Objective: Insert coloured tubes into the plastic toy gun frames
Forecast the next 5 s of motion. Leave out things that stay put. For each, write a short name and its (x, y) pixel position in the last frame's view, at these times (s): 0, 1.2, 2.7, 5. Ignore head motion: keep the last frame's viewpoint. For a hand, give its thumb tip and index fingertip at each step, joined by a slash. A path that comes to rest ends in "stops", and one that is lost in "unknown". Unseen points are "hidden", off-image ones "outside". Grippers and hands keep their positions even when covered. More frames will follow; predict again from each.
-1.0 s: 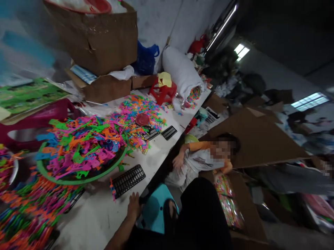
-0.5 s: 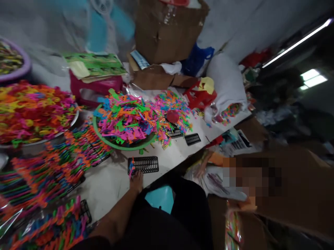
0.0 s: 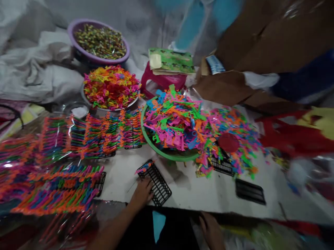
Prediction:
green basket of toy gun frames: (175, 128) (175, 128) (177, 138) (268, 150)
black slotted plastic rack: (155, 183) (136, 189) stops
handful of toy gun frames: hidden hidden (229, 155) (181, 168)
left hand: (152, 194)/(154, 182) (186, 174)/(186, 164) (172, 160)/(169, 153) unknown
right hand: (196, 206)/(194, 198) (199, 191)/(202, 183) (236, 166)/(240, 160) (276, 171)/(268, 169)

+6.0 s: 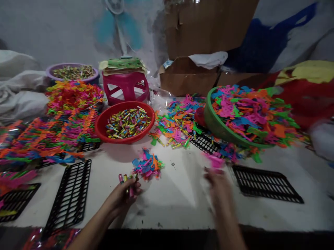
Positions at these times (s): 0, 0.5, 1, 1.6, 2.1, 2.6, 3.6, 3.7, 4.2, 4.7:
bunch of coloured tubes: (128, 182) (121, 185) (119, 190) (115, 190) (119, 196) (117, 197) (120, 194) (120, 196) (126, 199) (123, 183)
pink toy gun frame: (214, 162) (148, 182) (143, 192) (144, 189) (134, 186) (131, 188) (139, 190) (139, 191) (143, 189) (172, 153)
left hand: (137, 179)/(139, 181) (133, 186)/(136, 179) (129, 194)/(131, 189) (123, 188)/(128, 190) (130, 194)/(131, 202) (129, 194)/(130, 199) (133, 196)/(135, 189) (134, 198)/(136, 191) (140, 201)/(141, 196) (130, 185)/(131, 178)
right hand: (199, 170)/(195, 175) (145, 188)/(149, 190) (144, 194)/(150, 193) (140, 186)/(146, 190) (135, 189)/(133, 191) (131, 191)/(129, 194) (140, 192)/(147, 175) (140, 194)/(145, 178) (144, 194)/(144, 179) (166, 157)/(170, 153)

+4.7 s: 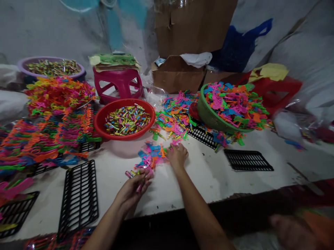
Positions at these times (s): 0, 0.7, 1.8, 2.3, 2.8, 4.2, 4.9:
bunch of coloured tubes: (137, 176) (145, 173) (144, 181) (145, 181) (144, 182) (148, 182) (142, 178)
blue toy gun frame: hidden hidden (163, 184) (166, 174) (169, 176) (172, 172) (192, 152)
left hand: (144, 176)/(143, 171) (154, 170)/(154, 169) (153, 173)/(155, 176) (155, 179)/(153, 179) (150, 176)/(147, 175) (158, 181)/(158, 172) (152, 174)/(154, 175)
right hand: (170, 148)/(173, 145) (171, 149)/(172, 149) (161, 177)/(160, 170) (154, 176)/(153, 174) (156, 177)/(156, 171) (163, 168)/(161, 167) (184, 155)/(189, 154)

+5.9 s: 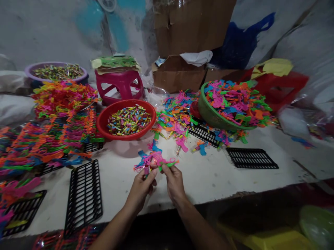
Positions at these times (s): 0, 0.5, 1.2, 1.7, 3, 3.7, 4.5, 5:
bunch of coloured tubes: (148, 173) (147, 176) (147, 177) (154, 180) hidden (146, 176) (148, 175) (150, 176)
green toy gun frame: (165, 165) (165, 165) (164, 165) (177, 158) (175, 155) (177, 151) (163, 164) (164, 167)
left hand: (156, 169)/(156, 169) (157, 176)/(155, 172) (156, 174)/(157, 168) (158, 173)/(159, 171) unknown
right hand: (164, 166)/(161, 168) (161, 165)/(163, 173) (162, 164)/(165, 172) (174, 159)/(176, 163) (156, 174)/(159, 181) (168, 157)/(171, 159) (162, 163)/(166, 172) (163, 166)/(165, 175)

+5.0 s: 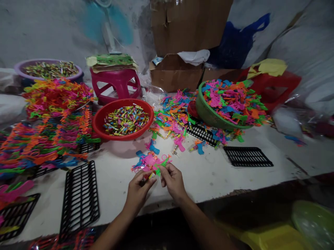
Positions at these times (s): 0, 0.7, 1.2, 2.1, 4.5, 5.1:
bunch of coloured tubes: (148, 177) (148, 175) (148, 194) (150, 175) hidden hidden
green toy gun frame: (162, 167) (164, 169) (157, 186) (162, 163) hidden hidden
left hand: (155, 177)/(155, 172) (155, 174)/(154, 170) (156, 174)/(153, 179) (160, 174)/(156, 171) unknown
right hand: (161, 166)/(163, 176) (163, 168)/(165, 177) (158, 188)/(153, 174) (166, 162)/(169, 166) unknown

